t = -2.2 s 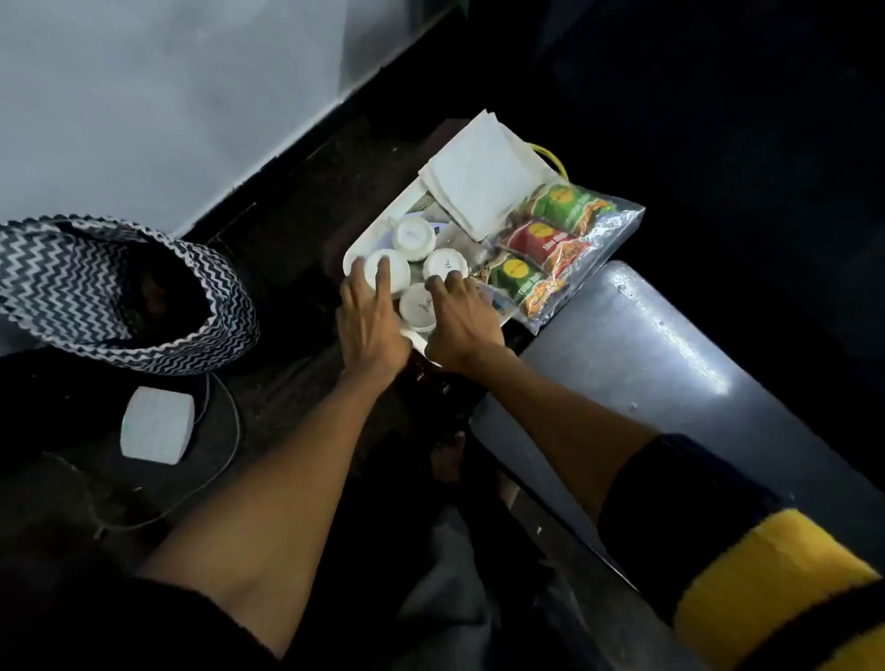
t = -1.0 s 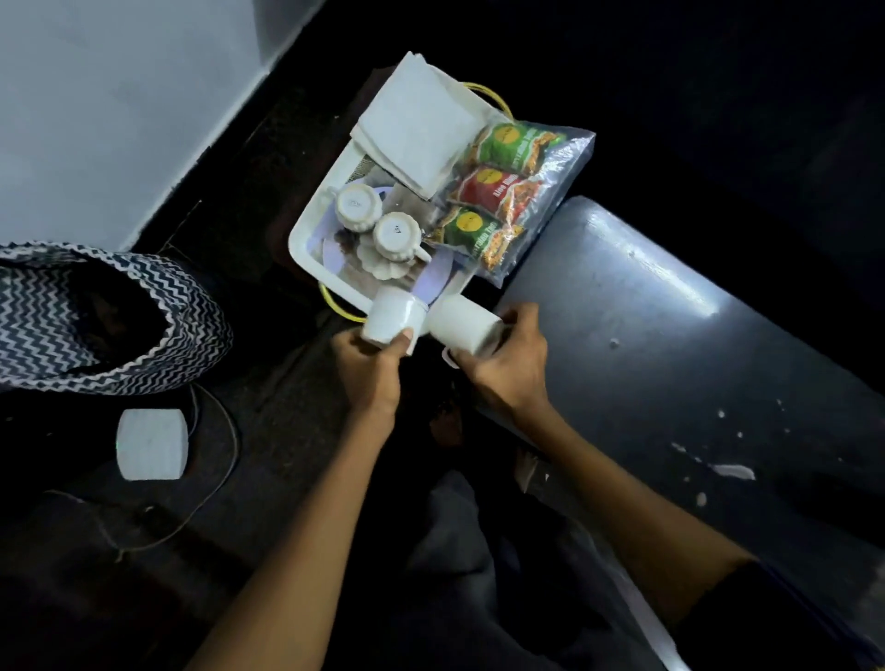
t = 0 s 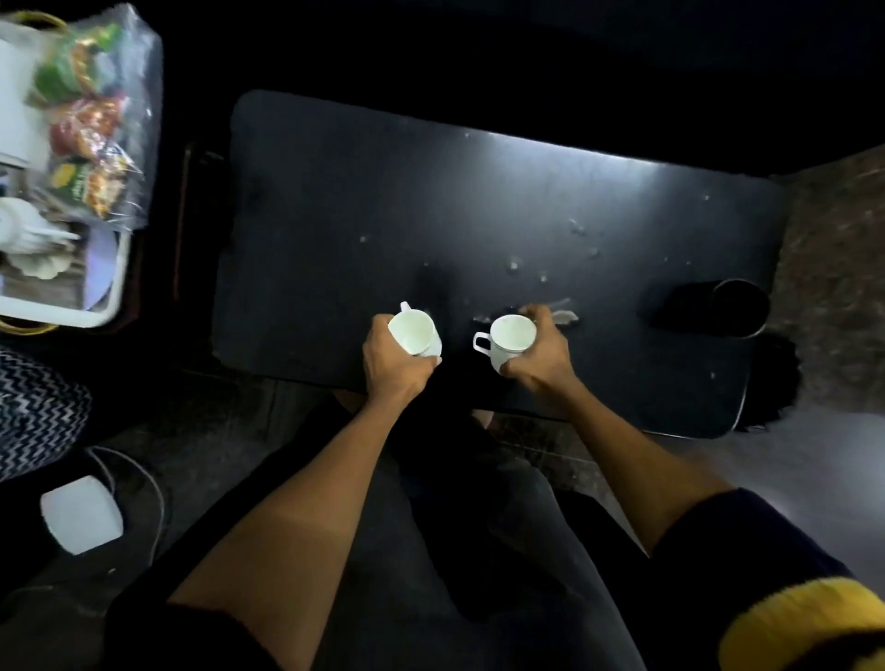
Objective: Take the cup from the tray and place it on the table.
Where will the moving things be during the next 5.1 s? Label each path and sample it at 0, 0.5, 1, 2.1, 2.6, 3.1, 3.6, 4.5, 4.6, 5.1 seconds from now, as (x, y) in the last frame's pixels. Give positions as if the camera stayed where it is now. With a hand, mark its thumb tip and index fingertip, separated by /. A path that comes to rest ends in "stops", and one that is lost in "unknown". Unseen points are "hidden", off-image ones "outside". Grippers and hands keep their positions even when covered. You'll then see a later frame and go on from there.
plain white mug: (413, 333) (446, 333) (449, 341) (446, 323) stops
white teacup with gold pattern: (19, 226) (19, 226) (19, 226) (19, 226) (19, 226) (19, 226) (19, 226) (19, 226) (19, 226) outside
left hand: (440, 361)/(401, 326) (474, 358)/(434, 326) (447, 381)/(429, 301) (447, 354)/(434, 293) (452, 349)/(439, 295) (452, 349)/(440, 295) (414, 336)/(389, 274) outside outside outside
right hand: (501, 363)/(518, 322) (525, 373)/(514, 327) (519, 375)/(541, 326) (494, 355)/(521, 309) (495, 354)/(518, 308) (495, 357)/(514, 315) (481, 330)/(496, 280) outside outside outside

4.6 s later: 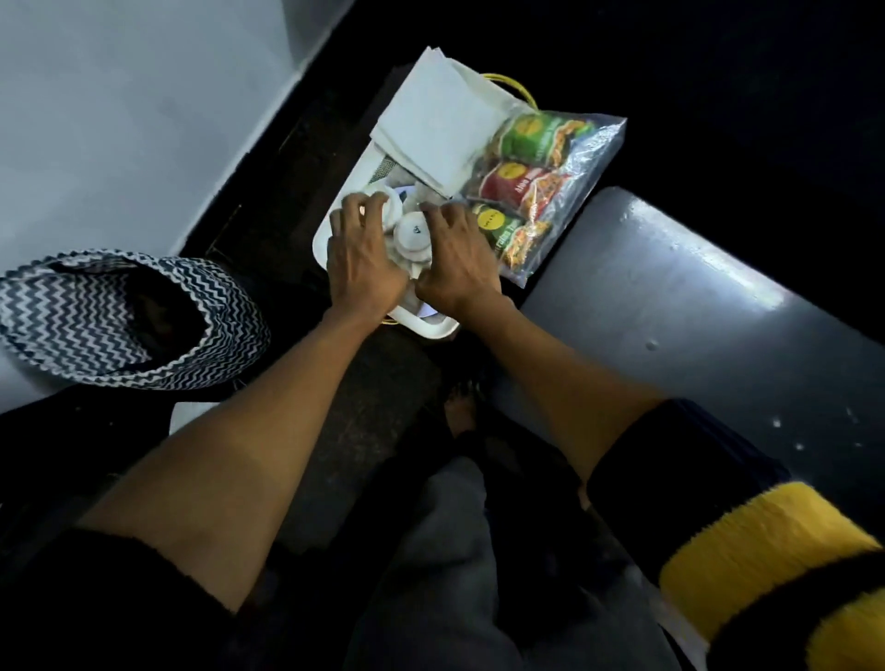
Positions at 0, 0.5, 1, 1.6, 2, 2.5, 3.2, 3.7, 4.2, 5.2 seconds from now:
white teacup with gold pattern: (383, 205) (385, 210) (425, 277) (698, 401) (767, 405) (744, 413) stops
white teacup with gold pattern: (413, 235) (408, 235) (519, 289) (817, 431) (852, 432) (802, 438) (790, 445) stops
left hand: (395, 255)/(383, 206) (385, 227)/(396, 195) (430, 273)/(423, 267) (722, 419)/(694, 382) (784, 435)/(767, 392) (736, 440)/(747, 402) (743, 442)/(743, 402) (738, 442)/(744, 404) (750, 446)/(747, 394) (654, 381)/(643, 327)
right hand: (415, 277)/(427, 218) (400, 262)/(416, 212) (502, 315)/(533, 275) (804, 456)/(822, 416) (831, 460)/(857, 418) (784, 436)/(821, 432) (782, 451)/(797, 440) (778, 452)/(794, 438) (776, 455)/(802, 439) (661, 376)/(669, 331)

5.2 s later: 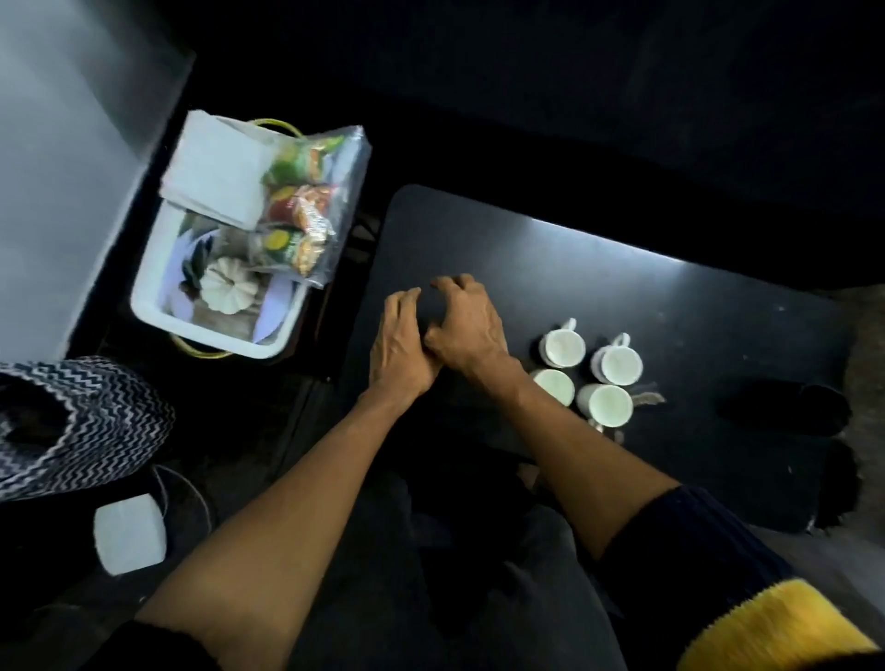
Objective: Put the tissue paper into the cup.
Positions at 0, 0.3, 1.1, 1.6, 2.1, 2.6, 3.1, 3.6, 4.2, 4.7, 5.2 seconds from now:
white tissue paper: (221, 169) (221, 169) (218, 160) (221, 163) (196, 187) (348, 215) (677, 328) (791, 427) outside (865, 399) (850, 407)
left hand: (437, 334)/(416, 291) (268, 313)/(251, 272) (194, 218)/(194, 219) (199, 198)/(199, 200) (162, 196)/(154, 174) (305, 202)/(321, 182) (673, 341)/(664, 327) (794, 419)/(778, 395) (875, 398)/(858, 393) (836, 397)/(822, 383) (828, 396)/(825, 388)
right hand: (430, 326)/(436, 288) (276, 294)/(284, 253) (207, 221)/(207, 172) (206, 236)/(214, 198) (195, 188)/(212, 161) (377, 223)/(352, 214) (715, 357)/(715, 335) (818, 456)/(816, 444) outside (867, 429)/(881, 427) (875, 429)/(879, 432)

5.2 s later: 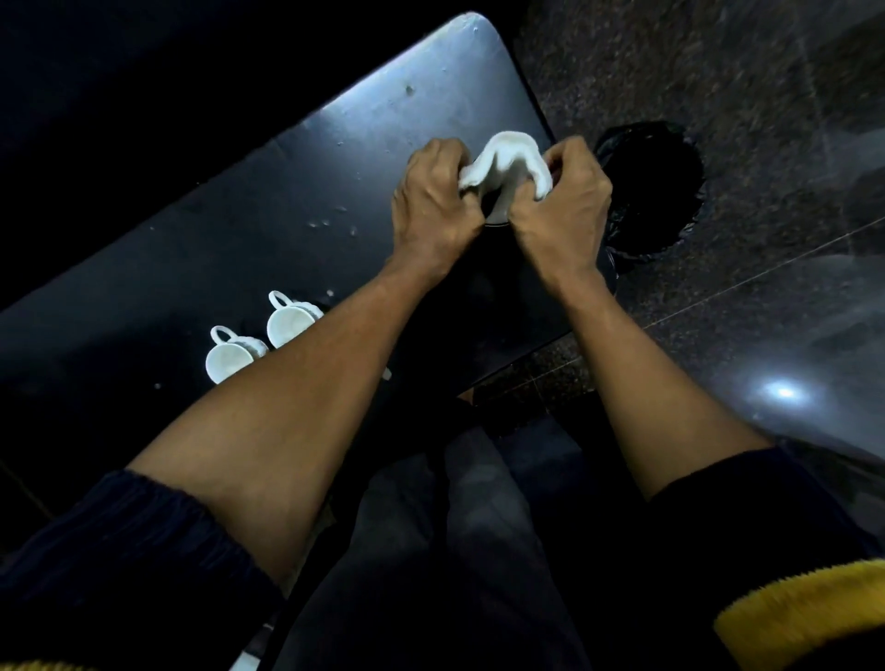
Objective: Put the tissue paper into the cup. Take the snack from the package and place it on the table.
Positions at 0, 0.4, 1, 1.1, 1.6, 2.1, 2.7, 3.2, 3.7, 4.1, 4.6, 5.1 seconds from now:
white tissue paper: (507, 169) (498, 176) (418, 257) (399, 264) (358, 279) (365, 282) stops
tall black cup: (498, 214) (497, 213) (419, 283) (402, 289) (372, 305) (362, 295) stops
clear zip bag with blue seal: outside outside outside outside outside outside outside outside outside outside (44, 423) (18, 462)
red snack packet: outside outside outside outside outside outside outside outside outside outside (44, 472) hidden
light green snack packet: outside outside outside outside outside outside outside outside outside outside (5, 416) outside
left hand: (466, 186)/(460, 177) (490, 226)/(442, 150) (415, 300)/(405, 250) (401, 306)/(383, 264) (365, 324)/(347, 284) (337, 365)/(324, 323) (54, 494)/(55, 469) outside outside outside (92, 522)/(28, 503) outside/(12, 500)
right hand: (531, 181)/(547, 175) (508, 210)/(554, 159) (421, 299)/(430, 246) (405, 305)/(413, 253) (371, 321)/(378, 269) (379, 376)/(379, 365) (18, 488)/(7, 480) outside outside outside (38, 484)/(25, 487) outside/(21, 517)

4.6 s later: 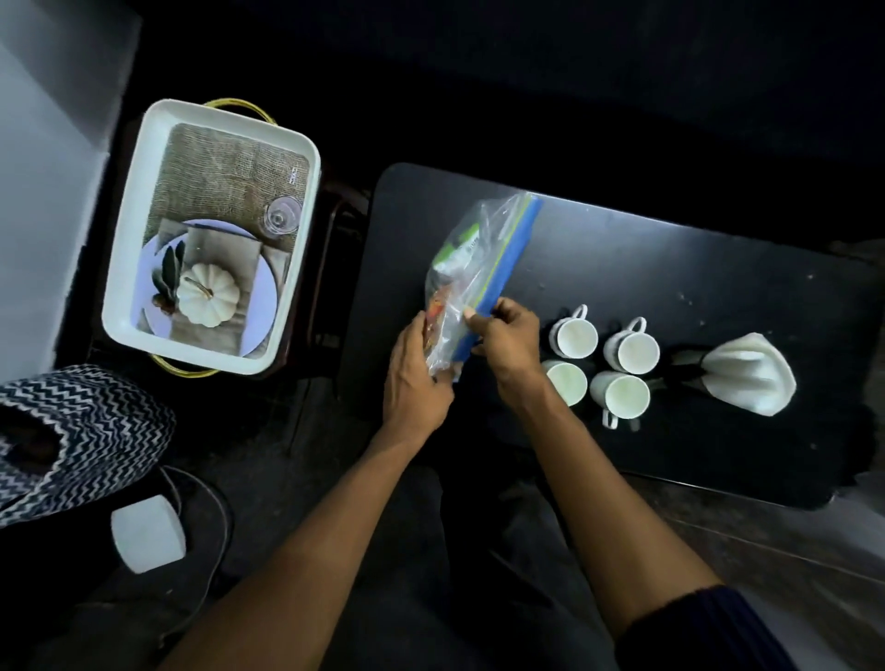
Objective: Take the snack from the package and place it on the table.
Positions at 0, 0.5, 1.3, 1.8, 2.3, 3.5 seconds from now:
clear zip bag with blue seal: (473, 277) (475, 296) (468, 316) (468, 315) (464, 319) (464, 333)
light green snack packet: (458, 252) (488, 270) (508, 267) (495, 278) (487, 276) (473, 287)
left hand: (456, 368)/(421, 318) (490, 318)/(487, 323) (475, 321)/(474, 326) (468, 324)/(479, 327) (468, 327)/(466, 325) (437, 284)/(443, 312)
right hand: (465, 318)/(468, 314) (483, 331)/(496, 342) (477, 301)/(474, 319) (485, 300)/(483, 320) (479, 295)/(477, 308) (489, 259)/(495, 303)

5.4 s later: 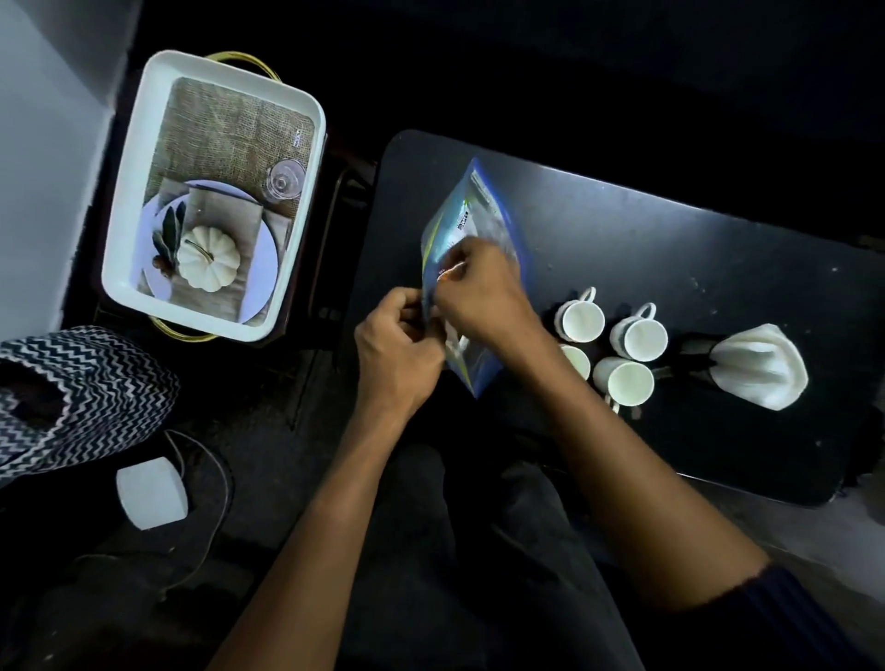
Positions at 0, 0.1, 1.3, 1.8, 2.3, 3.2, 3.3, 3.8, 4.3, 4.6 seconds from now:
clear zip bag with blue seal: (473, 270) (479, 279) (413, 297) (427, 259) (439, 236) (773, 413) outside outside outside (857, 446)
red snack packet: hidden hidden (469, 277) (489, 256) (485, 248) (500, 243) (500, 243) (500, 243) (500, 243) hidden
light green snack packet: (463, 224) (460, 234) (401, 259) (452, 279) (469, 281) (493, 315) (493, 315) (493, 315) hidden hidden
dark green snack packet: hidden hidden (462, 330) (456, 307) (452, 306) (444, 304) (444, 304) (444, 304) hidden hidden
left hand: (438, 319)/(434, 308) (441, 324)/(437, 314) (333, 259)/(342, 261) (388, 257)/(403, 239) (417, 238)/(416, 197) (769, 387)/(772, 318) (872, 452)/outside outside outside (851, 483)/(862, 461)
right hand: (442, 280)/(443, 278) (437, 277)/(442, 283) (476, 303)/(476, 262) (498, 275)/(509, 260) (512, 241)/(536, 218) (772, 416)/(824, 367) (876, 436)/outside outside outside (847, 460)/(856, 446)

